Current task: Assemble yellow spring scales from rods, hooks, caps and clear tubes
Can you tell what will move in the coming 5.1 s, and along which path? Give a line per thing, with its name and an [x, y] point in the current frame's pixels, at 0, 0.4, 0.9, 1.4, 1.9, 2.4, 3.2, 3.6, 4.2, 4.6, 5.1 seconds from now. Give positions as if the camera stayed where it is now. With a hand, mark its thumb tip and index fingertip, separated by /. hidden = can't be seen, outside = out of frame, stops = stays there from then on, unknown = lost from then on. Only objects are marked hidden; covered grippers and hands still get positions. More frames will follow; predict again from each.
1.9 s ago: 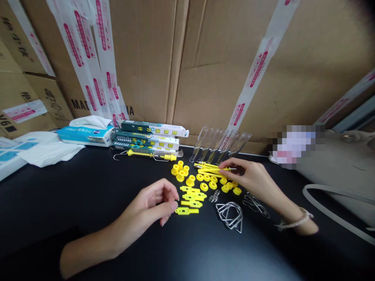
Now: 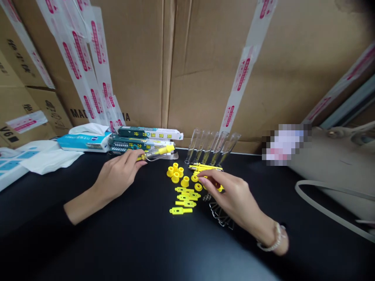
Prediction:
assembled yellow spring scale: [149, 155] [170, 186] [169, 187] [167, 189] [167, 187] [167, 185] [167, 189] [170, 188] [168, 187] [168, 186] [164, 184]
left hand: [145, 162]/[144, 156] [160, 191]/[162, 181] [164, 194]/[164, 182] [164, 196]/[163, 185] [165, 195]/[164, 183] [163, 193]/[163, 181] [164, 195]/[163, 184] [164, 195]/[164, 183] [162, 193]/[163, 184] [164, 192]/[162, 183] [162, 189]/[161, 182]
right hand: [202, 179]/[199, 178] [200, 184]/[202, 194] [199, 188]/[202, 189] [200, 187]/[199, 189] [200, 187]/[198, 184] [200, 189]/[199, 187] [198, 188]/[197, 187] [196, 195]/[197, 185] [197, 191]/[196, 191] [197, 194]/[197, 186] [225, 180]/[220, 173]

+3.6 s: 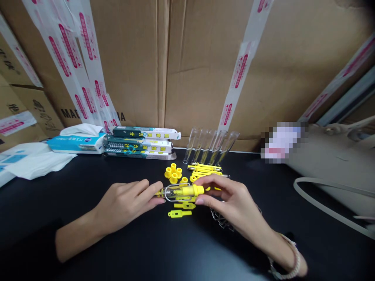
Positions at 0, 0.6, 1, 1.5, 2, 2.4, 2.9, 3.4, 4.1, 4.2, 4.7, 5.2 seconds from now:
assembled yellow spring scale: [166, 192] [165, 191] [166, 191] [160, 188] [160, 185] [162, 188] [164, 189] [163, 195] [164, 197] [164, 197] [163, 198] [162, 194]
left hand: [162, 198]/[161, 186] [159, 197]/[160, 186] [161, 195]/[159, 186] [159, 193]/[158, 184] [158, 190]/[155, 184] [158, 189]/[159, 178] [160, 192]/[164, 180] [164, 200]/[161, 190] [165, 202]/[163, 191] [166, 202]/[164, 192] [168, 203]/[161, 193] [162, 197]/[163, 189]
right hand: [194, 197]/[195, 187] [196, 194]/[194, 194] [196, 197]/[195, 189] [224, 181]/[219, 174] [228, 192]/[218, 183] [196, 199]/[205, 207] [198, 194]/[196, 197] [200, 195]/[194, 191] [200, 196]/[193, 194] [201, 196]/[194, 194] [200, 187]/[194, 178] [193, 204]/[192, 193]

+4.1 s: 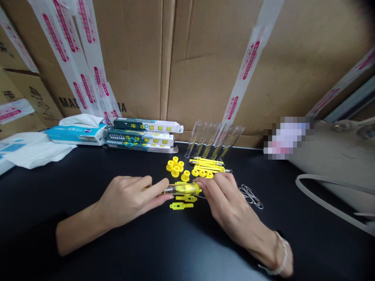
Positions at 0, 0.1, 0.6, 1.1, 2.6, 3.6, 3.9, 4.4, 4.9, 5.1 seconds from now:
assembled yellow spring scale: [166, 189] [166, 189] [165, 190] [164, 186] [135, 199] stops
left hand: [167, 194]/[165, 183] [168, 194]/[166, 184] [170, 195]/[163, 185] [164, 189]/[165, 181] [175, 213]/[149, 207] [173, 209]/[150, 211] [173, 208]/[151, 210] [172, 208]/[151, 210] [173, 212]/[148, 210] [169, 208]/[149, 210]
right hand: [203, 189]/[196, 187] [204, 189]/[196, 187] [203, 180]/[197, 171] [196, 197]/[195, 186] [187, 218]/[176, 209] [181, 212]/[185, 219] [181, 211]/[186, 220] [181, 211]/[188, 221] [181, 213]/[184, 219] [182, 214]/[180, 218]

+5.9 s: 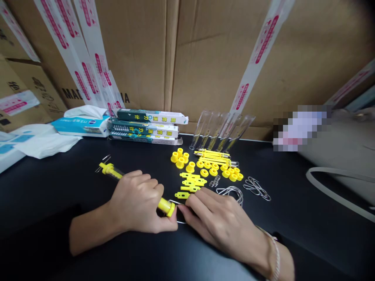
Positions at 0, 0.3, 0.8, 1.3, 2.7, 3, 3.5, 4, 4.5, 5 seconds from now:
assembled yellow spring scale: [138, 188] [140, 189] [143, 188] [147, 183] [145, 188] [153, 189] [168, 164] [168, 164] [166, 167] [164, 168]
left hand: [168, 203]/[154, 203] [172, 204]/[155, 202] [169, 208]/[157, 203] [162, 206]/[156, 203] [179, 208]/[160, 199] [189, 219]/[170, 199] [123, 138]/[125, 122] [139, 147]/[140, 136] [141, 151]/[141, 142] [137, 140]/[137, 149]
right hand: [183, 207]/[193, 218] [185, 207]/[193, 219] [186, 206]/[194, 219] [187, 205]/[191, 217] [177, 224]/[172, 206] [174, 228]/[176, 221] [191, 178]/[177, 188] [191, 177]/[178, 189] [190, 181]/[175, 196] [188, 181]/[177, 205]

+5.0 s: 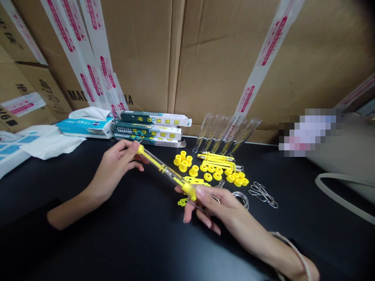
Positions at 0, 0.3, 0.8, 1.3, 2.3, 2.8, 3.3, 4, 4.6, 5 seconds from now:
assembled yellow spring scale: [167, 172] [166, 170] [166, 173] [166, 173] [168, 182] [166, 185] [162, 184] [160, 183] [155, 188] [161, 179]
left hand: [141, 143]/[140, 152] [140, 145]/[142, 150] [142, 150]/[145, 150] [145, 150]/[145, 153] [155, 158]/[151, 155] [154, 154]/[150, 156] [153, 157]/[149, 153] [146, 157]/[147, 153] [149, 156]/[148, 153] [149, 153]/[143, 154]
right hand: [192, 186]/[181, 211] [197, 188]/[182, 208] [191, 191]/[180, 208] [191, 193]/[176, 192] [191, 204]/[179, 195] [186, 210]/[176, 196] [187, 209]/[176, 193] [193, 206]/[186, 201] [182, 219]/[178, 214] [192, 192]/[186, 193]

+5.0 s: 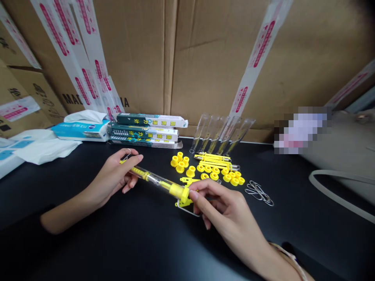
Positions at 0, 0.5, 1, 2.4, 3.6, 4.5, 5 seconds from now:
assembled yellow spring scale: [157, 181] [158, 182] [158, 178] [157, 184] [158, 181] [153, 194] [150, 194]
left hand: [145, 155]/[139, 156] [145, 154]/[139, 153] [143, 153]/[135, 152] [140, 159]/[133, 154] [136, 151]/[138, 163] [177, 223]/[176, 192] [192, 224]/[168, 198]
right hand: [188, 193]/[183, 194] [194, 189]/[186, 182] [195, 187]/[186, 187] [181, 209]/[187, 207] [191, 189]/[183, 193] [179, 211]/[184, 203] [192, 203]/[182, 203]

